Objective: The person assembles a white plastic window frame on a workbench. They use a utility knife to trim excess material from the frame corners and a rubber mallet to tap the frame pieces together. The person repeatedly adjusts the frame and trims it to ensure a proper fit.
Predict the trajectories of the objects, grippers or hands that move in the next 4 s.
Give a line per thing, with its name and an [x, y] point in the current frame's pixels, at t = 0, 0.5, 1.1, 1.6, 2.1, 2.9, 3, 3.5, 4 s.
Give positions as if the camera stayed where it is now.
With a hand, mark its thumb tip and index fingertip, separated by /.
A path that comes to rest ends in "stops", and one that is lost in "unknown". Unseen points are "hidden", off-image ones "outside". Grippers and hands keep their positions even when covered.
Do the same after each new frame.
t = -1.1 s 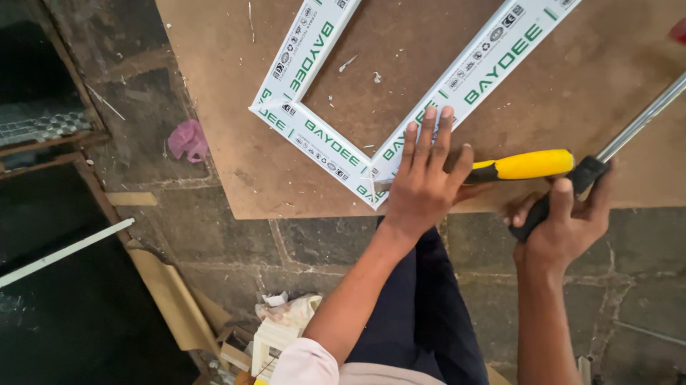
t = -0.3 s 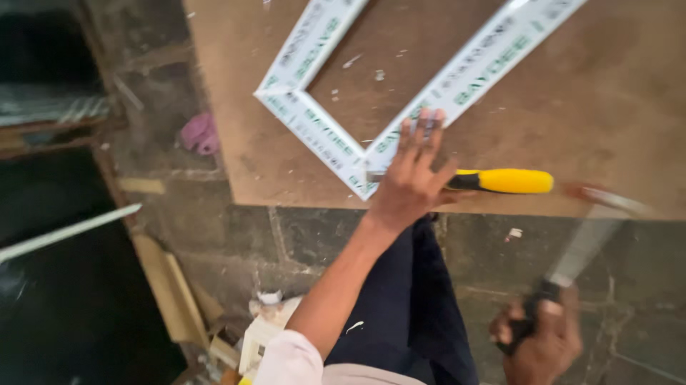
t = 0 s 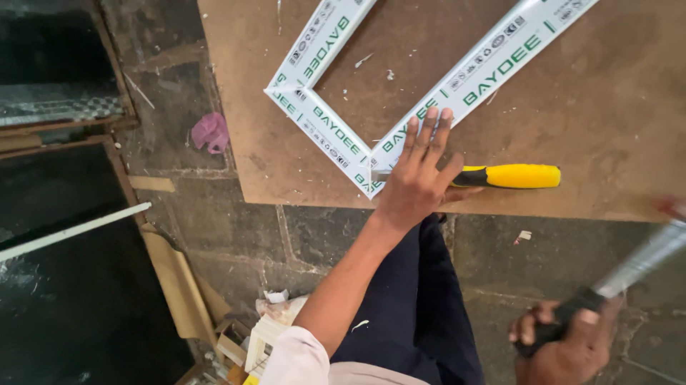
white plastic window frame with green lettering: [461, 88] [466, 80] [466, 72] [472, 70] [460, 77] [459, 79] [466, 81] [464, 73] [475, 78]
chisel with yellow and black handle: [480, 176] [478, 167] [475, 153] [471, 165] [467, 166] [454, 164] [459, 167] [457, 162] [451, 167]
red-tipped mallet with black grip: [613, 284] [621, 273] [643, 285] [603, 261] [568, 245] [528, 248] [587, 267] [544, 251] [572, 276]
left hand: [470, 173]/[449, 152] [475, 173]/[445, 147] [468, 171]/[440, 144] [472, 177]/[437, 153] [471, 178]/[434, 156] [465, 176]/[430, 154] [463, 175]/[429, 155] [463, 175]/[428, 155] [452, 178]/[423, 153]
right hand: [591, 309]/[582, 288] [607, 299]/[578, 292] [619, 312]/[587, 299] [578, 296]/[577, 280] [581, 290]/[582, 262] [521, 291]/[523, 263] [561, 294]/[555, 284] [544, 295]/[547, 273] [542, 313]/[555, 287]

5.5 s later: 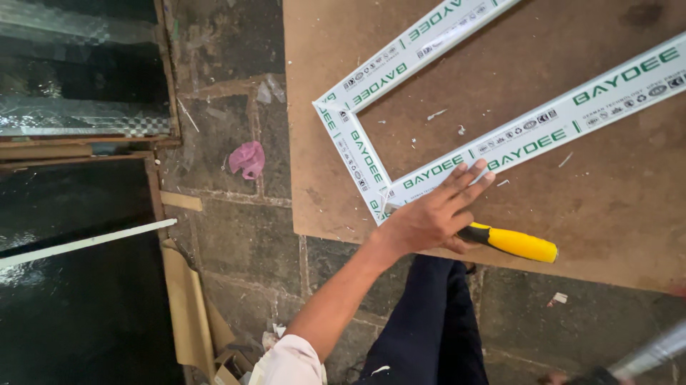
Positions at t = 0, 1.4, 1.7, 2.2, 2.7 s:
chisel with yellow and black handle: [482, 234] [477, 227] [473, 230] [478, 232] [469, 224]
red-tipped mallet with black grip: [641, 360] [652, 361] [593, 345] [560, 327] [614, 346]
left hand: [464, 250]/[449, 218] [462, 236]/[448, 216] [453, 253]/[451, 212] [460, 254]/[451, 219] [458, 242]/[461, 203]
right hand: [543, 354]/[546, 335] [562, 357]/[556, 333] [569, 356]/[560, 331] [551, 357]/[539, 335] [563, 367]/[557, 333]

